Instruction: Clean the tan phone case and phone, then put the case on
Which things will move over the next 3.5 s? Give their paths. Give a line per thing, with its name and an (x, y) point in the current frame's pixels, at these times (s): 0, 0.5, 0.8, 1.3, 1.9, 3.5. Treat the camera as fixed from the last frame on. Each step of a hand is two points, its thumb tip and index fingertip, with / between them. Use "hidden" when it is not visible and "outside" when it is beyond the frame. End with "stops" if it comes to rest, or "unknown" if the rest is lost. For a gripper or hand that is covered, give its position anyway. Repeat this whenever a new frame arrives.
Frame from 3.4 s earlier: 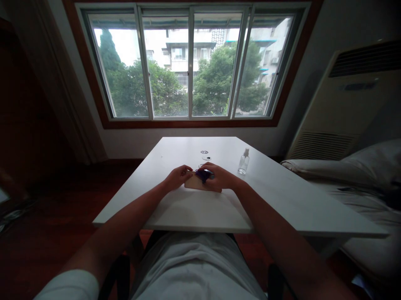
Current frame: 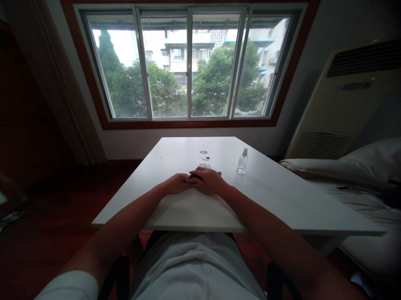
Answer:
tan phone case: (202, 179) (203, 177) (203, 178) (196, 179) (195, 179) (191, 178)
purple cleaning cloth: (194, 176) (197, 175) (199, 174) (203, 174) (206, 172) (191, 175)
left hand: (196, 186)/(194, 186) (191, 187)/(189, 190) (192, 186)/(190, 189) (192, 182)/(186, 186) (190, 182)/(185, 185) (192, 185)/(183, 187)
right hand: (192, 178)/(189, 174) (185, 181)/(187, 179) (186, 181)/(187, 178) (201, 174)/(199, 173) (203, 172)/(199, 170) (193, 177)/(189, 173)

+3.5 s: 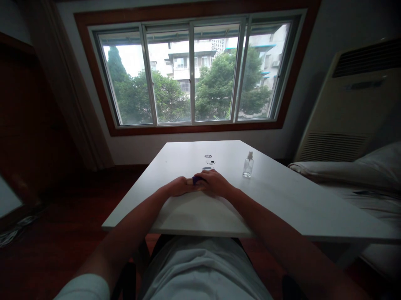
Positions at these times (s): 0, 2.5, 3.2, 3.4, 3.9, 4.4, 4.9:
tan phone case: (197, 182) (196, 182) (196, 182) (194, 182) (195, 182) (199, 172) (202, 171)
purple cleaning cloth: (197, 179) (203, 177) (202, 177) (196, 180) (198, 179) (207, 170) (213, 165)
left hand: (197, 189)/(189, 191) (197, 189)/(189, 191) (195, 189)/(190, 189) (195, 191)/(191, 191) (196, 190)/(193, 188) (199, 189)/(199, 187) (197, 185)/(195, 186)
right hand: (199, 181)/(195, 177) (205, 178)/(199, 175) (204, 180)/(199, 175) (199, 183)/(195, 177) (200, 181)/(195, 178) (205, 169)/(205, 166) (213, 162)/(214, 158)

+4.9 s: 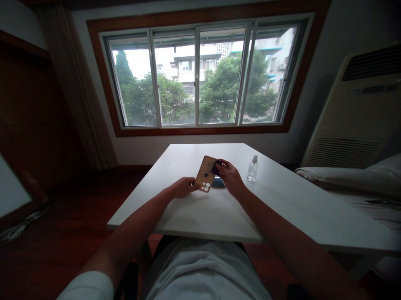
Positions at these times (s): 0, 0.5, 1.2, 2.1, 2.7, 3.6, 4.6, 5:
tan phone case: (206, 173) (203, 165) (204, 184) (196, 176) (193, 171) (199, 178) (201, 180) (201, 181)
purple cleaning cloth: (217, 167) (217, 168) (219, 200) (219, 200) (219, 200) (222, 176) (226, 174) (202, 154)
left hand: (201, 187)/(198, 188) (193, 168)/(189, 169) (193, 169)/(195, 170) (183, 161)/(182, 160) (193, 170)/(193, 169) (200, 180)/(201, 179) (202, 183)/(202, 184) (201, 184)/(202, 184)
right hand: (217, 165)/(219, 161) (221, 163)/(223, 160) (214, 169)/(215, 167) (206, 180)/(208, 181) (212, 191)/(209, 185) (228, 164)/(230, 166) (228, 159)/(229, 162) (202, 150)/(204, 149)

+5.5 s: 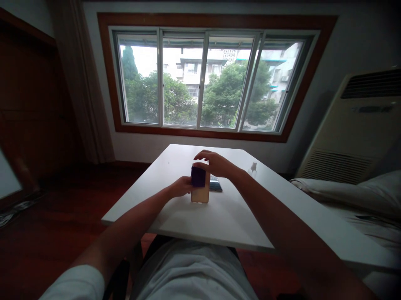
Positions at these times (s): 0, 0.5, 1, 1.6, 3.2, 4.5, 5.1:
purple cleaning cloth: (199, 176) (203, 176) (205, 177) (200, 185) (204, 186) (203, 187) (203, 183)
right hand: (195, 165)/(194, 163) (203, 167)/(201, 162) (206, 170)/(204, 166) (201, 177)/(200, 176) (203, 180)/(201, 179) (203, 190)/(200, 186) (201, 183)/(200, 179)

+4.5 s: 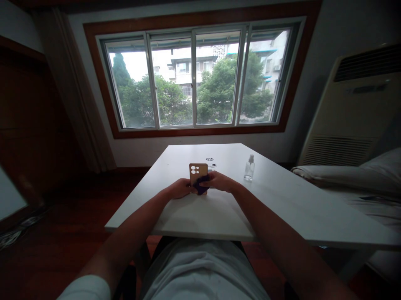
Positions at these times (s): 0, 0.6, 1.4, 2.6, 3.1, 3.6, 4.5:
tan phone case: (199, 178) (199, 174) (201, 176) (201, 174) (203, 174) (197, 169) (202, 173)
purple cleaning cloth: (202, 184) (201, 180) (202, 181) (205, 167) (204, 183) (204, 181) (207, 167)
left hand: (197, 191)/(198, 189) (197, 188)/(198, 189) (198, 188)/(200, 189) (198, 185)/(197, 189) (197, 186)/(197, 189) (197, 183)/(195, 188) (198, 186)/(198, 189)
right hand: (201, 187)/(198, 183) (199, 181)/(198, 176) (201, 181)/(202, 178) (209, 165)/(209, 157) (204, 186)/(200, 178) (202, 181)/(200, 170) (211, 163)/(213, 154)

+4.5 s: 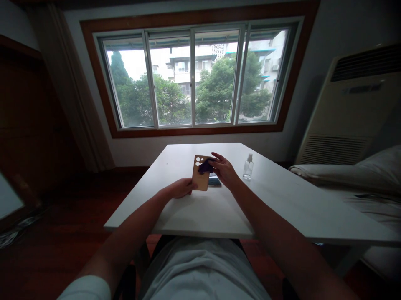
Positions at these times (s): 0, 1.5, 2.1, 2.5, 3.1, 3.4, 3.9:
tan phone case: (201, 172) (198, 169) (201, 166) (190, 173) (190, 164) stops
purple cleaning cloth: (206, 166) (203, 172) (209, 164) (200, 178) (199, 174) (199, 175) (196, 174)
left hand: (197, 185)/(197, 188) (197, 183)/(197, 186) (192, 174)/(189, 177) (184, 164)/(180, 165) (190, 170)/(191, 171) (187, 166)/(190, 167) (185, 166)/(188, 167)
right hand: (210, 162)/(212, 153) (204, 169)/(206, 158) (213, 161)/(215, 153) (203, 177)/(202, 167) (202, 173)/(201, 163) stops

